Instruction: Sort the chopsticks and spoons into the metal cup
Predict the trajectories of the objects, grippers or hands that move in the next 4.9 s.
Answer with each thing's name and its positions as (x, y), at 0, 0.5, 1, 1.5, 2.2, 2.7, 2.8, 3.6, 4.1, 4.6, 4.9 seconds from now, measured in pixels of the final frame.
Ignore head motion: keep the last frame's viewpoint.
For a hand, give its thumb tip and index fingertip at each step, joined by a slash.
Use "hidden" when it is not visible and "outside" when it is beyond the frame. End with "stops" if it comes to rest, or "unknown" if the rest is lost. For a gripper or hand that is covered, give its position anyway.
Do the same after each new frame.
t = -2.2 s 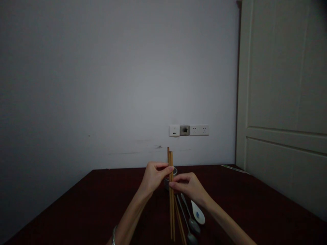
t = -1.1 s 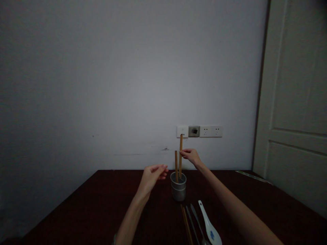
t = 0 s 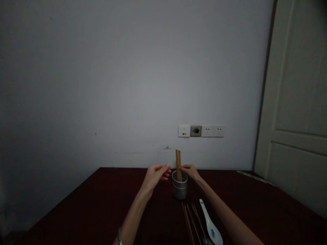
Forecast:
pair of wooden chopsticks: (189, 229) (189, 229) (189, 229) (189, 229) outside outside outside (191, 224) (189, 212) (188, 207) (190, 204)
left hand: (169, 165)/(171, 169) (170, 166)/(171, 169) (175, 173)/(175, 176) (185, 211)/(182, 216) (189, 219)/(185, 217) (190, 220)/(186, 216) (190, 221)/(187, 217) (190, 188)/(187, 191) (186, 180)/(184, 186) (188, 180)/(186, 183) (189, 179)/(187, 177)
right hand: (179, 168)/(179, 170) (179, 169)/(179, 169) (195, 175)/(195, 176) (235, 211)/(231, 209) (238, 217)/(233, 216) (238, 218)/(233, 215) (238, 218)/(233, 215) (221, 200)/(215, 196) (188, 200)/(179, 193) (187, 196)/(180, 194) (190, 194)/(182, 196)

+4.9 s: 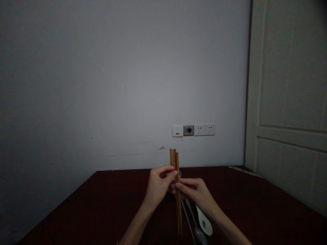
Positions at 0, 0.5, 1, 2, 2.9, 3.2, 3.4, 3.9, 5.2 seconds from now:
pair of wooden chopsticks: (178, 193) (179, 194) (179, 194) (180, 196) (178, 199) (177, 200) (176, 201) (178, 200) (179, 202)
left hand: (177, 171)/(176, 171) (177, 172)/(176, 172) (177, 173)/(177, 174) (179, 175)/(178, 175) (180, 172)/(178, 182) (179, 172)/(177, 181) (179, 173)/(180, 180) (182, 178)/(181, 186) (182, 181)/(179, 189)
right hand: (177, 184)/(172, 187) (177, 185)/(179, 197) (178, 184)/(177, 194) (179, 184)/(173, 187) (176, 188)/(172, 194) (177, 188)/(173, 185) (183, 170)/(179, 162) (180, 166)/(177, 163) (180, 170)/(177, 162)

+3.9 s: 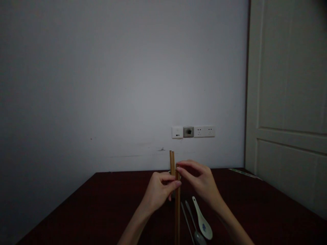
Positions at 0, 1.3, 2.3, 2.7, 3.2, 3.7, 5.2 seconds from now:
pair of wooden chopsticks: (178, 206) (179, 207) (169, 200) (169, 187) (177, 154) (176, 167) (176, 168)
left hand: (182, 182)/(181, 190) (182, 184)/(179, 193) (175, 176)/(174, 184) (169, 172)/(170, 168) (163, 169)/(165, 167) (164, 170)/(166, 169) (166, 174)/(169, 172)
right hand: (180, 169)/(177, 166) (179, 174)/(177, 165) (171, 192)/(170, 194) (171, 180)/(171, 182) (177, 149)/(178, 150) (176, 163)/(177, 165) (179, 167)/(179, 167)

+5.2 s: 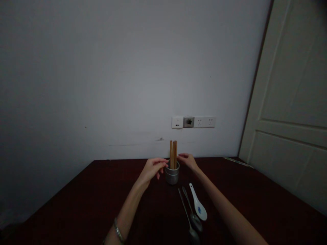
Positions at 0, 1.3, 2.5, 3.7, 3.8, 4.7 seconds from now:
slim metal spoon: (188, 218) (190, 220) (188, 212) (189, 165) (187, 164) (183, 170)
left hand: (167, 164)/(169, 163) (184, 204)/(183, 204) (185, 198)/(186, 205) (185, 177)/(184, 177) (188, 175)/(186, 172) (182, 161)/(182, 161)
right hand: (178, 157)/(178, 156) (216, 198)/(212, 194) (202, 183)/(199, 180) (205, 154)/(205, 155) (205, 157)/(204, 157) (183, 192)/(182, 193)

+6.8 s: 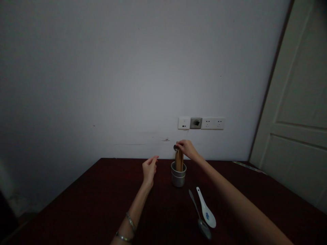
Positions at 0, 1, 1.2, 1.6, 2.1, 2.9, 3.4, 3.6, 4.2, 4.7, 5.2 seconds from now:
wide metal spoon: (199, 216) (199, 216) (199, 216) (199, 216) (199, 216) (199, 215) (194, 207) (196, 199) (197, 193) (188, 179) (179, 157)
left hand: (158, 156)/(158, 158) (159, 158)/(160, 160) (160, 158)/(161, 161) (174, 169)/(175, 171) (191, 204)/(196, 201) (196, 212)/(197, 212) (193, 208)/(193, 208) (197, 203)/(197, 202) (199, 192)/(197, 193) (186, 180)/(185, 177) (166, 166)/(167, 168)
right hand: (177, 145)/(176, 147) (176, 151)/(175, 152) (177, 151)/(176, 152) (193, 158)/(191, 158) (220, 202)/(216, 200) (222, 207)/(217, 205) (222, 203)/(217, 199) (218, 190)/(213, 187) (199, 170)/(195, 168) (191, 160)/(189, 161) (183, 143)/(182, 144)

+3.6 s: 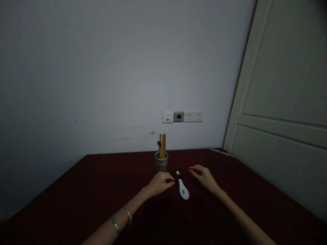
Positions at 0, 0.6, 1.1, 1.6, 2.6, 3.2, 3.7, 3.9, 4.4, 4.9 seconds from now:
wide metal spoon: (174, 180) (172, 174) (165, 164) (161, 147) (162, 157) (162, 154) stops
white ceramic spoon: (182, 187) (182, 187) (182, 187) (182, 187) (182, 187) (182, 187) (182, 187) (183, 188) (177, 176) (172, 162)
left hand: (174, 183)/(174, 183) (175, 173)/(174, 175) (165, 165)/(165, 164) (149, 156)/(150, 158) (151, 158)/(153, 160) (171, 175)/(171, 176) (180, 172)/(179, 175) (179, 171)/(179, 176) (173, 159)/(173, 163) (161, 158)/(162, 161)
right hand: (191, 171)/(188, 170) (174, 155)/(172, 154) (169, 148)/(168, 149) (165, 135)/(164, 136) (164, 147)/(164, 147) (185, 164)/(184, 164) (192, 182)/(190, 181) (193, 183)/(191, 182) (184, 185)/(185, 193) (182, 164)/(181, 166)

